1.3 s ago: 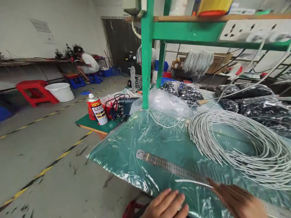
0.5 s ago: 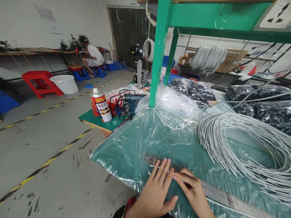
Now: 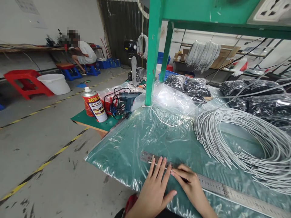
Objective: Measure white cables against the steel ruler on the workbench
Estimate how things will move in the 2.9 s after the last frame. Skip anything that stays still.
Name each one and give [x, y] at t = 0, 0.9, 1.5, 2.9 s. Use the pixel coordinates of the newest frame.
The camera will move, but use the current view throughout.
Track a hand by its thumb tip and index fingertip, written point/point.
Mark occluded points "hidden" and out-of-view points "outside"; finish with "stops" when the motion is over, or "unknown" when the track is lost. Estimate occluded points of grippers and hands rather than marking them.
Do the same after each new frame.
white cable: [209, 193] [213, 191] [213, 191] [222, 190]
left hand: [176, 191]/[173, 165] [174, 190]/[171, 164] [173, 189]/[170, 165] [171, 203]/[170, 164]
right hand: [173, 172]/[170, 174] [171, 169]/[169, 173] [171, 169]/[169, 172] [188, 203]/[192, 182]

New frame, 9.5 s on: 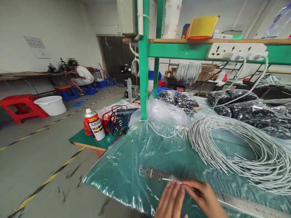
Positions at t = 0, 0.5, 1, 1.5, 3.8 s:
white cable: [223, 203] [207, 202] [208, 198] [210, 199] [243, 201]
right hand: [186, 188]/[180, 187] [164, 180]/[162, 181] [163, 180]/[161, 182] [164, 179]/[162, 183] [165, 174]/[162, 174]

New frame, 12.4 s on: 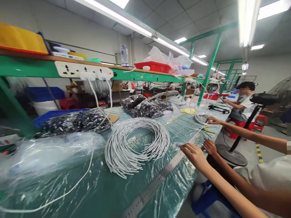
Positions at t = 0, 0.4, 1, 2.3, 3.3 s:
white cable: [193, 137] [160, 193] outside outside outside
right hand: [183, 150]/[178, 147] outside outside outside outside

